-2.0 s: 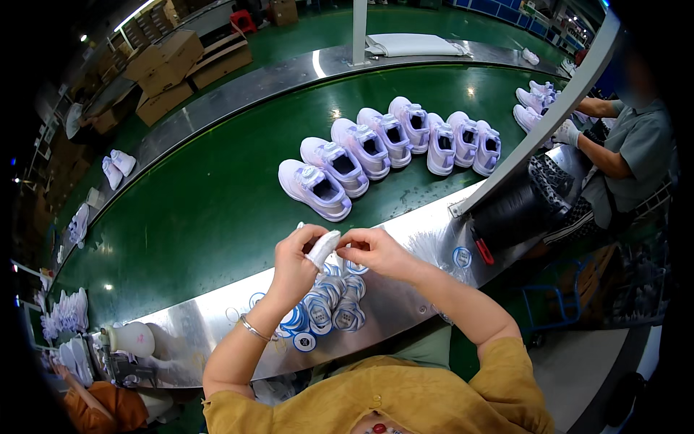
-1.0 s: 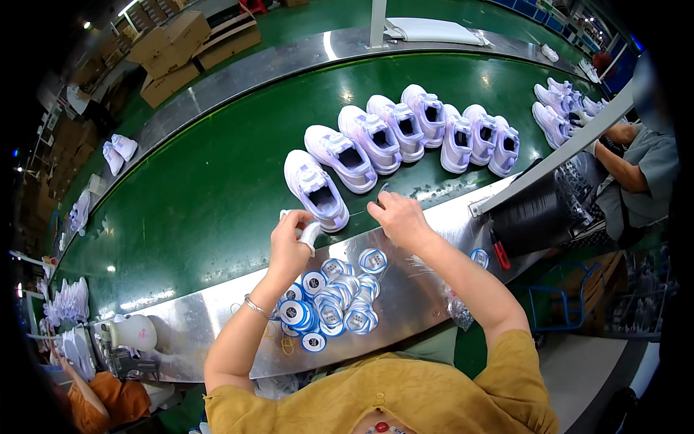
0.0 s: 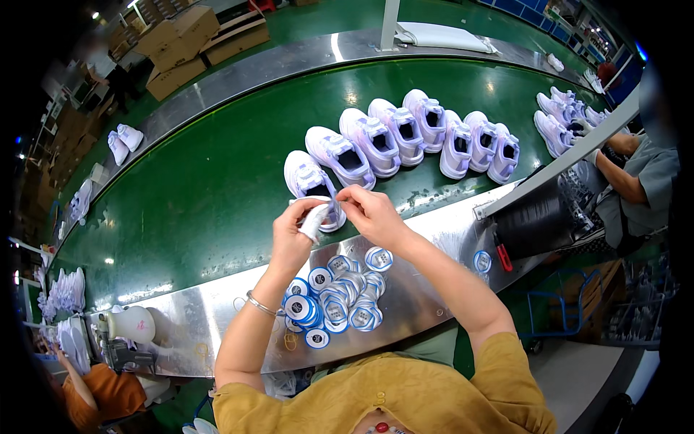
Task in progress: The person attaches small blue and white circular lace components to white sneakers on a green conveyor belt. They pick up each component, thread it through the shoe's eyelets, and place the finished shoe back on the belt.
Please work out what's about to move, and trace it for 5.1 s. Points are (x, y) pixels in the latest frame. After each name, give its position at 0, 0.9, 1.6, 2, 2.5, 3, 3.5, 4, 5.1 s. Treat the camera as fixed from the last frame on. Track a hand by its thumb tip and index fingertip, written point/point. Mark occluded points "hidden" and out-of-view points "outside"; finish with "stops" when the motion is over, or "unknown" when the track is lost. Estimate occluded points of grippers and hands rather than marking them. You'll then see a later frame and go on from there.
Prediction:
white and lilac sneaker: (311, 188) (310, 189) (308, 187) (309, 187) (307, 184) (306, 183) (308, 189) (299, 201) (299, 201)
blue and white round tag: (322, 218) (327, 225) (334, 228) (334, 227) (335, 226) (328, 229) (327, 236) (336, 241) (336, 241)
left hand: (321, 213)/(323, 204) (327, 221)/(328, 216) (330, 225)/(330, 218) (332, 226)/(330, 220) (337, 224)/(334, 206) (336, 222)/(330, 204) (338, 223)/(335, 207) (341, 196)/(341, 173) (392, 173)/(407, 149)
right hand: (346, 206)/(344, 201) (344, 210)/(342, 204) (340, 216)/(338, 207) (341, 216)/(340, 208) (341, 219)/(338, 210) (345, 227)/(338, 217) (360, 210)/(357, 204) (471, 179)/(468, 165) (418, 163)/(413, 151)

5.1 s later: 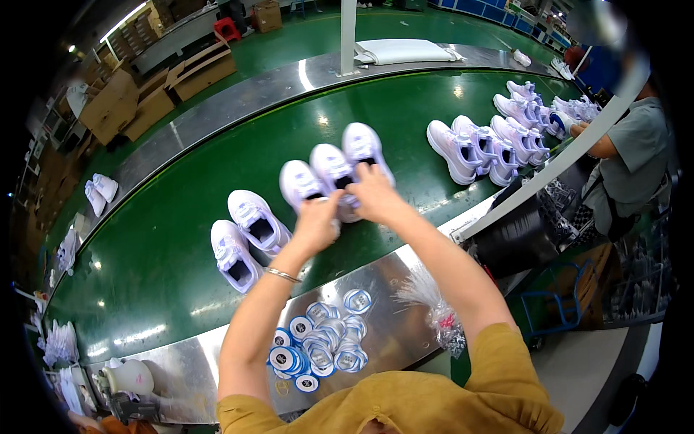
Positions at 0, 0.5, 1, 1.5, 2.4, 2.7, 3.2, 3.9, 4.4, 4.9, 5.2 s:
white and lilac sneaker: (304, 190) (379, 199) stops
white and lilac sneaker: (335, 177) (411, 190) stops
white and lilac sneaker: (367, 155) (435, 171) stops
thin clear plastic loop fastener: hidden hidden hidden (444, 261) (463, 244) (466, 254) (522, 235) (416, 337) (389, 339) (390, 336) (397, 327)
left hand: (332, 221)/(344, 193) (383, 227)/(392, 201) (422, 331)/(432, 311) (455, 309)/(461, 287) (469, 306)/(471, 282) (470, 305)/(472, 282) (460, 304)/(467, 282) (431, 349)/(431, 346) (409, 361)/(408, 353) (379, 376)/(375, 372) (383, 372)/(379, 365)
right hand: (361, 204)/(354, 192) (445, 244)/(440, 235) (449, 253)/(454, 254) (446, 257)/(445, 257) (464, 239)/(466, 242) (470, 247)/(468, 244) (525, 237)/(526, 231) (429, 332)/(423, 321) (405, 327)/(401, 330) (391, 339)/(398, 330) (381, 338)/(390, 330)

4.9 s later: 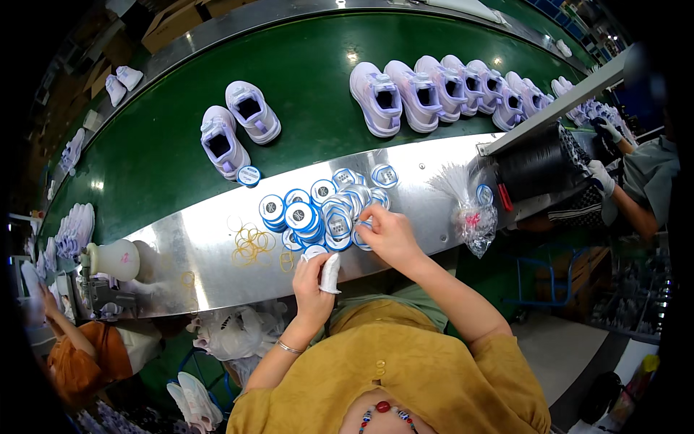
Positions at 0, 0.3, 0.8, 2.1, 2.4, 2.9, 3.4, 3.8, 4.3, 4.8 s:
blue and white round tag: (337, 225) (342, 224) (346, 219) (402, 201) (403, 203) (390, 245) (350, 255) (321, 243) (303, 221) (297, 235)
blue-rimmed round tag with black centre: (299, 216) (299, 216) (299, 216) (299, 216) (299, 216) (299, 216) (299, 216) (299, 216) (324, 214) (312, 218)
thin clear plastic loop fastener: (357, 225) (367, 218) (383, 207) (400, 209) (396, 200) (385, 244) (351, 245) (355, 245) (354, 220) (337, 218)
left hand: (335, 263)/(332, 257) (341, 261)/(338, 251) (350, 244)/(346, 229) (385, 205)/(385, 200) (387, 220)/(387, 206) (375, 242)/(373, 233) (355, 263)/(351, 254) (330, 240)/(324, 221) (318, 211)/(305, 211) (307, 226)/(300, 227)
right hand: (357, 227)/(367, 221) (348, 226)/(360, 223) (385, 206)/(387, 203) (408, 208)/(410, 212) (403, 206)/(401, 208) (393, 241)/(389, 235) (366, 252)/(354, 245) (358, 243)/(360, 245) (356, 220)/(360, 226) (342, 221)/(345, 221)

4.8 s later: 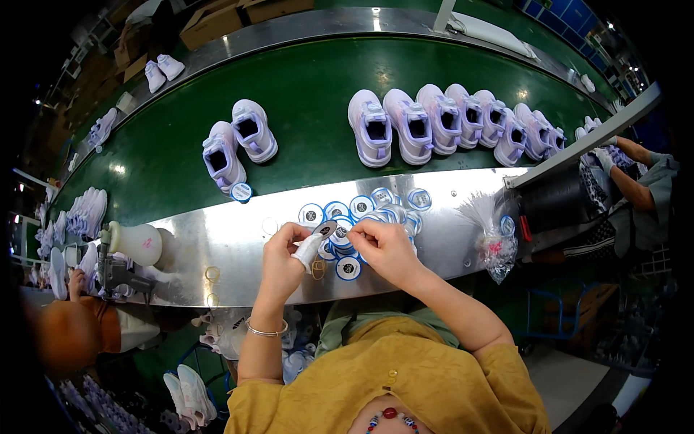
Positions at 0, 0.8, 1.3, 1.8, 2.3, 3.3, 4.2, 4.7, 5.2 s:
white and lilac sneaker: (370, 128) (370, 128) (370, 128) (370, 128) (340, 124) (328, 123) (319, 124) (314, 125) (308, 126)
blue and white round tag: (309, 244) (326, 243) (333, 232) (336, 202) (339, 178) hidden (333, 166) (326, 173) (322, 172)
blue-rimmed round tag with black centre: (324, 230) (335, 230) (335, 236) (337, 200) (339, 176) hidden (326, 165) (317, 172) (313, 172)
thin clear plastic loop fastener: (348, 234) (338, 227) (341, 226) (362, 184) (365, 152) (345, 146) (322, 146) (314, 158) (314, 154)
left hand: (319, 239)/(312, 238) (328, 249)/(325, 240) (334, 233)/(332, 227) (330, 184)/(333, 175) (338, 165)/(342, 160) (310, 139)/(313, 137) (310, 159)/(294, 128) (307, 161)/(287, 129) (303, 162)/(279, 133)
right hand: (352, 237)/(355, 238) (344, 230)/(343, 226) (351, 230)/(348, 224) (367, 189)/(367, 190) (368, 163)/(369, 164) (351, 148)/(351, 144) (328, 150)/(324, 141) (319, 160)/(316, 157) (319, 155)/(320, 144)

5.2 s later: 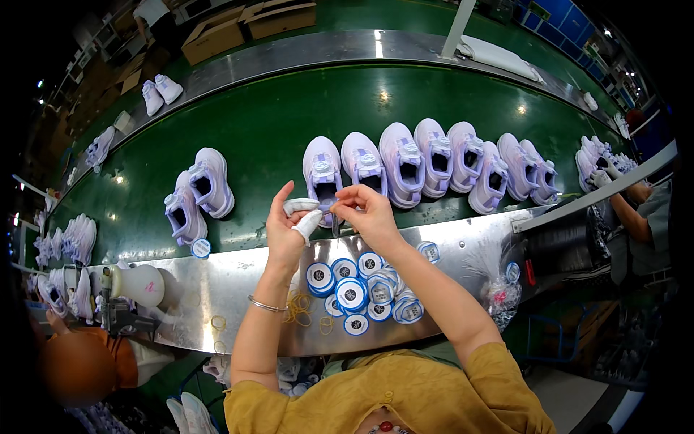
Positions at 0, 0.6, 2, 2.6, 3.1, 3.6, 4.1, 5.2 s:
white and lilac sneaker: (322, 178) (315, 178) (288, 185) stops
white and lilac sneaker: (402, 165) (402, 165) (402, 165) (402, 165) (388, 153) (441, 152) (509, 178) (484, 161)
white and lilac sneaker: (434, 157) (434, 157) (434, 157) (434, 157) (425, 158) (472, 153) (527, 169) (505, 162)
white and lilac sneaker: (464, 157) (464, 157) (464, 157) (464, 157) (453, 155) (506, 157) (531, 162) (531, 162)
white and lilac sneaker: (488, 179) (488, 179) (488, 179) (488, 179) (479, 166) (525, 166) (548, 178) (548, 178)
blue and white round tag: (335, 227) (329, 231) hidden (293, 229) stops
thin clear plastic loop fastener: hidden hidden hidden (546, 233) hidden hidden hidden (470, 253)
left hand: (319, 216)/(293, 183) (315, 215)/(287, 182) (319, 230)/(302, 200) (494, 305)/(513, 287) (416, 201)/(425, 169) (485, 183)/(485, 179) (523, 162)/(534, 151) (464, 273)/(457, 259)
right hand: (336, 209)/(337, 197) (326, 213)/(325, 203) (487, 250)/(488, 247) (550, 234)/(548, 231) (466, 188)/(462, 169) (536, 183)/(539, 167) (542, 248)/(542, 231) (472, 265)/(472, 260)

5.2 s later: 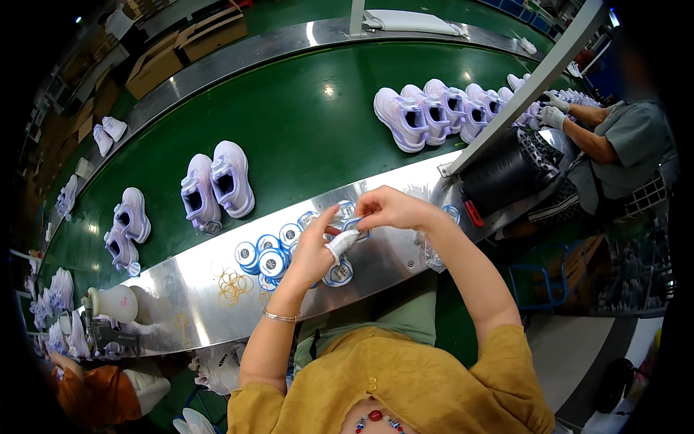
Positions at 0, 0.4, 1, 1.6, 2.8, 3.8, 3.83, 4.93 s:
blue and white round tag: (354, 227) (343, 225) (355, 230) (345, 293) hidden hidden hidden hidden
blue-rimmed round tag with black centre: (271, 263) (271, 263) (271, 263) (271, 263) (291, 267) (294, 264) (295, 264) (294, 250)
thin clear plastic loop fastener: (357, 215) (366, 214) (362, 215) (345, 280) hidden hidden hidden (320, 231)
left hand: (350, 236)/(344, 223) (342, 223)/(347, 223) (353, 233)/(356, 224) (347, 287)/(341, 278) (284, 271)/(276, 266) (277, 266)/(269, 252) (279, 266)/(270, 252) (293, 254)/(295, 246)
right hand: (361, 227)/(362, 222) (376, 218)/(372, 211) (368, 221)/(366, 209) (352, 278)/(344, 274) (300, 268)/(314, 272) (309, 257)/(312, 257) (309, 258)/(312, 257) (323, 237)/(330, 241)

